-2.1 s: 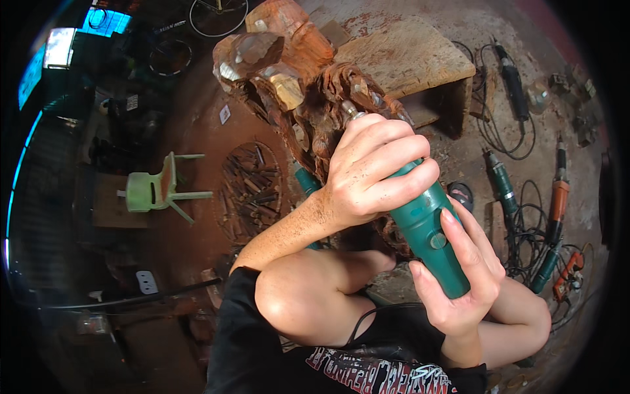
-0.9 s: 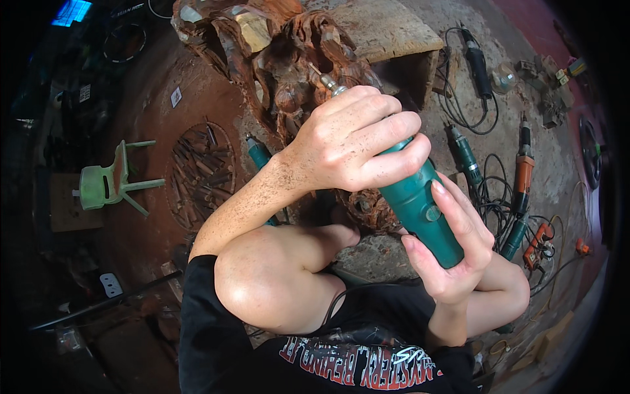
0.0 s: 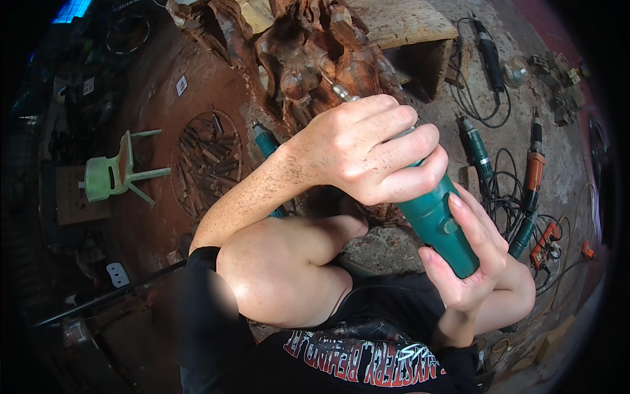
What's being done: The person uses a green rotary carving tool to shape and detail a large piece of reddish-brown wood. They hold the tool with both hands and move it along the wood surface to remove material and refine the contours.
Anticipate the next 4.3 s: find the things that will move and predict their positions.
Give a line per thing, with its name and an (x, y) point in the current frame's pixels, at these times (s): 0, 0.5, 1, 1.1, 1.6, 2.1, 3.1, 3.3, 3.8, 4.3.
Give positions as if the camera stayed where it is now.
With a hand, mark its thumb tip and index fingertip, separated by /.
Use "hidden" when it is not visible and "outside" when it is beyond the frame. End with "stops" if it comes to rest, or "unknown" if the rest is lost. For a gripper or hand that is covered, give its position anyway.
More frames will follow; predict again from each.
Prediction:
green rotary carving tool: (422, 204) (425, 208) (439, 193) (440, 187) (439, 184) (443, 187) stops
left hand: (413, 160)/(433, 147) (412, 169)/(433, 153) (426, 147)/(437, 142) (424, 143)/(434, 136) (420, 142)/(429, 130) (409, 165)/(429, 134) (406, 169)/(429, 136) (419, 149)/(428, 138) stops
right hand: (424, 250)/(444, 194) (425, 253)/(445, 196) (434, 226)/(454, 165) (437, 224)/(455, 160) (440, 224)/(456, 155) (440, 223)/(453, 163) (441, 228)/(453, 163) (440, 227)/(455, 162) (444, 230)/(458, 159) (447, 235)/(458, 164)

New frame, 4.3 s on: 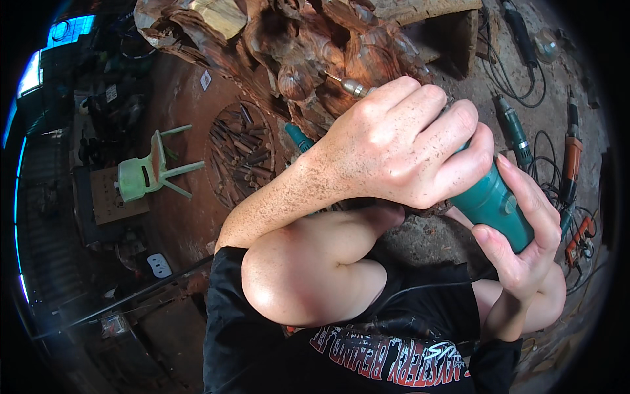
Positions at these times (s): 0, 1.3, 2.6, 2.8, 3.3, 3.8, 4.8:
green rotary carving tool: (479, 194) (477, 195) (476, 194) (476, 192) (474, 186) (463, 234) (438, 224)
left hand: (456, 144)/(460, 132) (459, 144)/(465, 136) (460, 144)/(465, 134) (459, 140)/(465, 131) (457, 140)/(464, 129) (455, 169)/(473, 159) (446, 166)/(460, 155)
right hand: (480, 243)/(496, 161) (472, 238)/(493, 161) (471, 231)/(493, 162) (473, 232)/(493, 156) (472, 232)/(493, 155) (466, 298)/(496, 221) (409, 303)/(436, 315)

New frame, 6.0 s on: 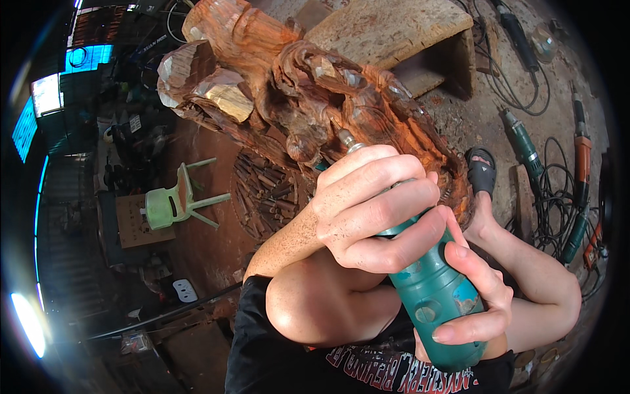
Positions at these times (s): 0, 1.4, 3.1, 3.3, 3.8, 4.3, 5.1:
green rotary carving tool: (422, 268) (423, 268) (431, 217) (435, 222) (431, 242) (436, 230) (432, 255)
left hand: (435, 206)/(439, 211) (436, 211)/(438, 207) (429, 181)/(433, 152) (435, 173)/(440, 156) (437, 189)/(444, 175) (436, 178)/(444, 161) (440, 188)/(452, 172)
right hand: (415, 313)/(417, 321) (419, 307)/(442, 304) (424, 292)/(470, 241) (424, 301)/(470, 282) (413, 298)/(461, 298) (423, 302)/(471, 240) (430, 312)/(458, 296)

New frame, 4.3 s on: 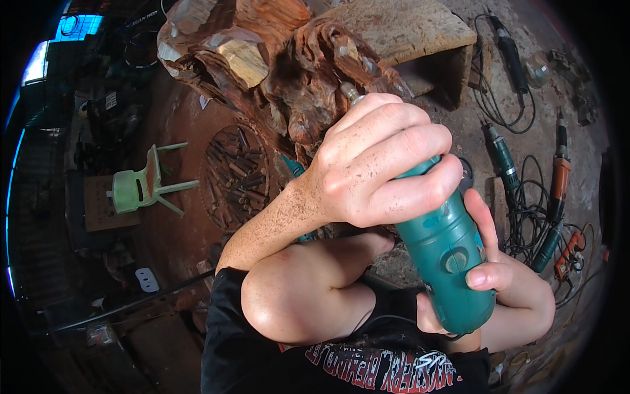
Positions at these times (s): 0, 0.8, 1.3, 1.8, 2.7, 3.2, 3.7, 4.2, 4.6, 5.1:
green rotary carving tool: (433, 227) (430, 251) (437, 238) (438, 232) (432, 217) (425, 208) (425, 217) (423, 227) (428, 227) (421, 236)
left hand: (436, 176)/(452, 159) (438, 187)/(456, 171) (437, 186)/(456, 171) (438, 182)/(458, 166) (429, 172)/(449, 150) (419, 171)/(438, 145) (419, 180)/(439, 153) (420, 188)/(438, 160) (422, 190)/(442, 165) (420, 194)/(440, 177)
right hand: (410, 300)/(471, 236) (426, 307)/(453, 292) (425, 307)/(463, 295) (426, 310)/(474, 291) (410, 307)/(475, 277) (418, 293)/(458, 268) (402, 296)/(463, 279) (395, 295)/(451, 285) (406, 308)/(465, 303) (412, 317)/(455, 316)

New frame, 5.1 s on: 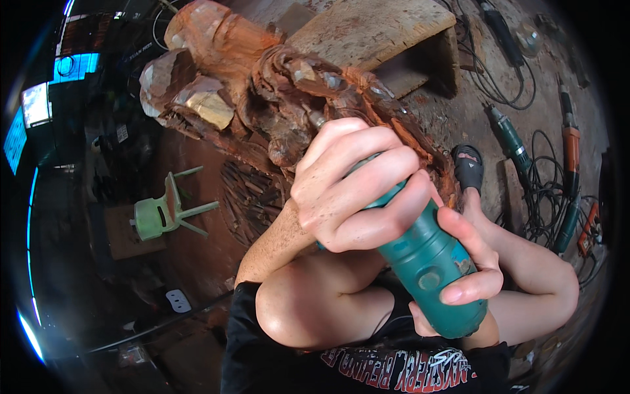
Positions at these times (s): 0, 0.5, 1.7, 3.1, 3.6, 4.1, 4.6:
green rotary carving tool: (411, 239) (401, 230) (397, 207) (432, 249) (429, 238) (426, 233) (422, 233)
left hand: (409, 197)/(420, 179) (400, 155)/(418, 171) (398, 153)/(403, 150) (432, 193)/(443, 194) (435, 187)/(442, 183) (431, 184)/(443, 172) (424, 183)/(436, 171)
right hand: (413, 319)/(451, 318) (410, 318)/(432, 315) (398, 286)/(424, 282) (455, 254)/(467, 223) (434, 291)/(447, 230) (434, 290)/(445, 221) (431, 301)/(449, 215)

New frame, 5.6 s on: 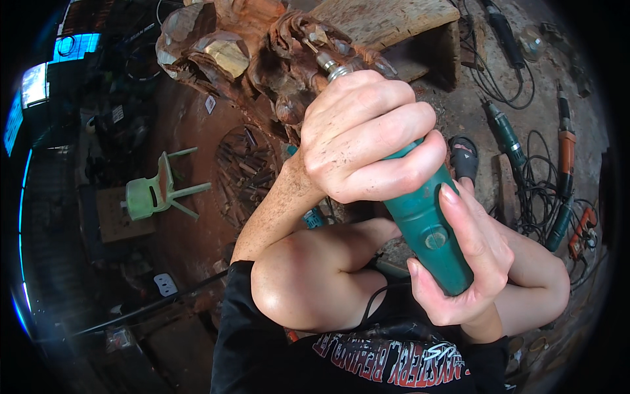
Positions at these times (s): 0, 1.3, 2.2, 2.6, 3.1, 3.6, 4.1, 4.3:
green rotary carving tool: (415, 200) (419, 201) (420, 190) (417, 189) (413, 188) (397, 197) (388, 199) (389, 194)
left hand: (418, 154)/(427, 136) (416, 154)/(428, 141) (416, 147)/(428, 132) (414, 149)/(428, 124) (419, 148)/(430, 120) (417, 128)/(420, 132) (408, 149)/(414, 136) (404, 147)/(411, 133)
right hand: (420, 257)/(433, 186) (431, 273)/(451, 190) (442, 262)/(461, 170) unknown

